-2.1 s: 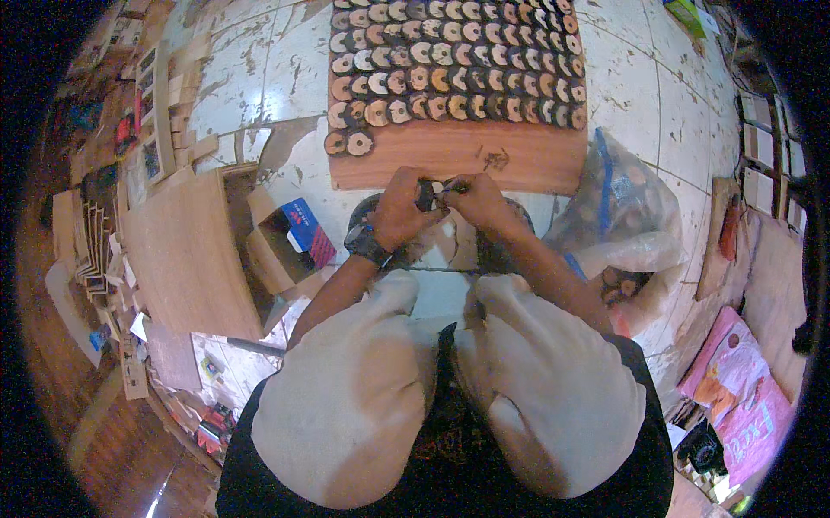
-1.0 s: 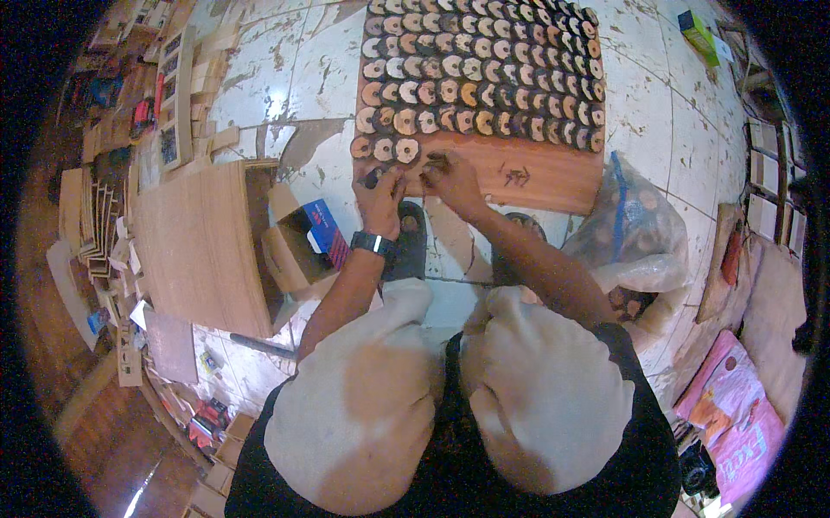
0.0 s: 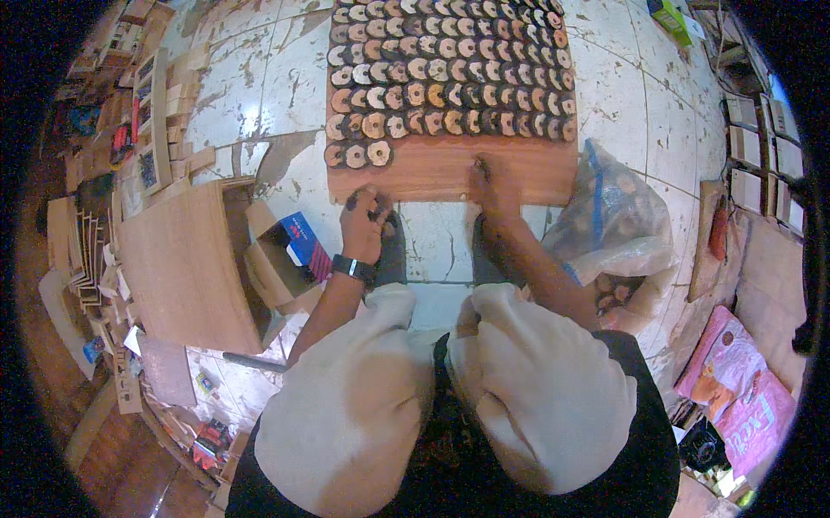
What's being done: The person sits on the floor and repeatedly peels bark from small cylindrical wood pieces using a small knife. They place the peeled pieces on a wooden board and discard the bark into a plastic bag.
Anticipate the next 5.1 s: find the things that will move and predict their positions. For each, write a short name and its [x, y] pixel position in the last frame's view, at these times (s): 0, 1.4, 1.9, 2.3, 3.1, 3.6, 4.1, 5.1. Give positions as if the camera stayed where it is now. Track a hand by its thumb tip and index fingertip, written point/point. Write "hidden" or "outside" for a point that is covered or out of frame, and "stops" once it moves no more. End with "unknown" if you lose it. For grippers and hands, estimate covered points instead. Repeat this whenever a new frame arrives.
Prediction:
round wood slice with dark bark: hidden [414, 190] [397, 155] stops
round tan wood slice with dark bark: hidden hidden [383, 202] [387, 200] [421, 195] [420, 184] [416, 149] [414, 147]
left hand: [371, 193]/[374, 191] [396, 184]/[414, 187] [379, 189]/[389, 178] [374, 186]/[392, 176] [435, 213]/[411, 167] [424, 212]/[401, 167] [404, 205]/[392, 176] [394, 195]/[386, 170]
right hand: [469, 174]/[476, 162] [420, 192]/[423, 184] [409, 154]/[409, 146] [470, 172]/[471, 160] [436, 189]/[432, 186] [420, 184]/[423, 175] [433, 160]/[436, 146] [625, 265]/[639, 259]

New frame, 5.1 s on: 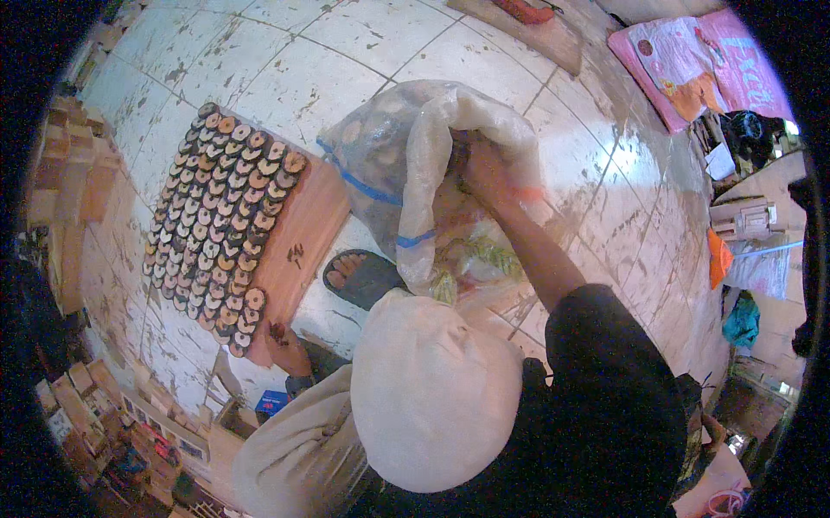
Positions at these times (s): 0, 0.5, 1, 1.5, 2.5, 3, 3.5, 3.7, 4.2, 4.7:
right hand: [460, 151]/[466, 130] [453, 132]/[455, 121] [447, 172]/[452, 148] [466, 207]/[471, 188] [477, 196]/[476, 195] [479, 198]/[486, 193] [464, 213]/[468, 192] [457, 212]/[461, 192] [466, 234]/[471, 214] [484, 226]/[484, 217]

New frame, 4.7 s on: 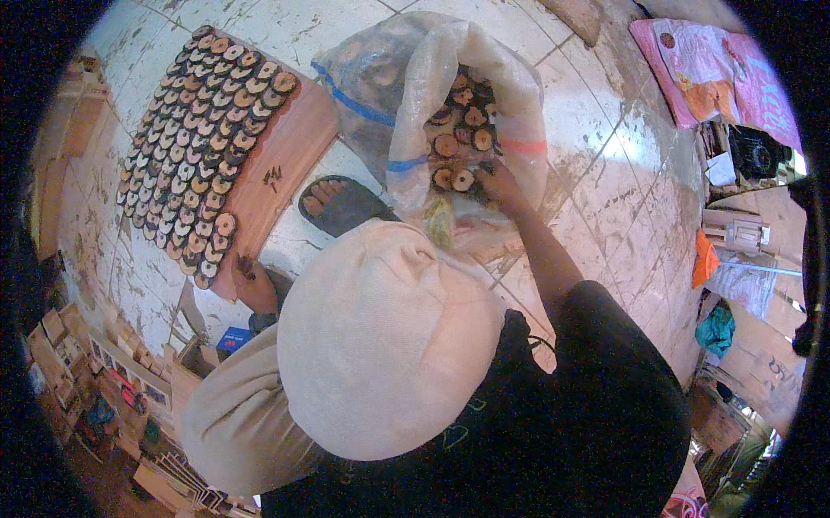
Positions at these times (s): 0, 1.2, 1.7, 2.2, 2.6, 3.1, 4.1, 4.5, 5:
stack of wood slices with white top: hidden [504, 170] [480, 150] [475, 152] [308, 194] [263, 238] [239, 259] stops
left hand: [254, 263]/[235, 254] [254, 262]/[236, 253] [255, 263]/[237, 254] [255, 259]/[238, 251] [246, 210]/[276, 192] [231, 240]/[264, 197] [216, 261]/[241, 219] stops
right hand: [476, 170]/[477, 162] [484, 174]/[504, 159] [468, 160]/[480, 139] [464, 155]/[479, 130] [322, 213]/[305, 180] [335, 171]/[331, 132] [418, 165]/[413, 138] [467, 185]/[484, 159] [466, 160]/[474, 142]

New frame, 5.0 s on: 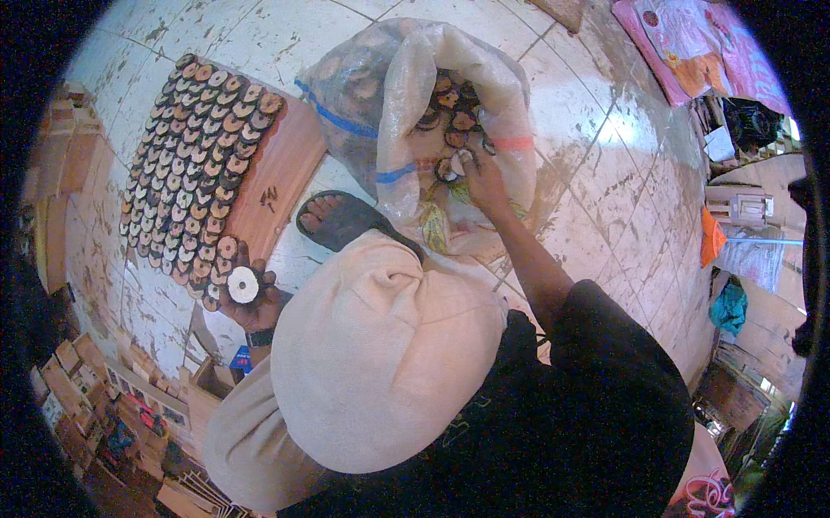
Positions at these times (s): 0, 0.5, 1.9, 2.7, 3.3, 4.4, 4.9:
stack of wood slices with white top: [243, 285] [246, 283] [253, 281] [255, 279] [256, 278] [263, 277] [272, 280]
stack of wood slices with beige top: hidden hidden [459, 137] [448, 177] [343, 116] [284, 159] [284, 159]
left hand: [218, 286]/[240, 245] [223, 283]/[245, 244] [231, 276]/[253, 242] [229, 277]/[255, 239] [227, 287]/[249, 242] [238, 293]/[257, 247] [247, 297]/[261, 256]
right hand: [458, 162]/[465, 143] [454, 168]/[458, 150] [453, 142]/[465, 125] [441, 181]/[452, 160] [352, 140]/[354, 109] [271, 198]/[273, 191] [267, 217]/[265, 209]

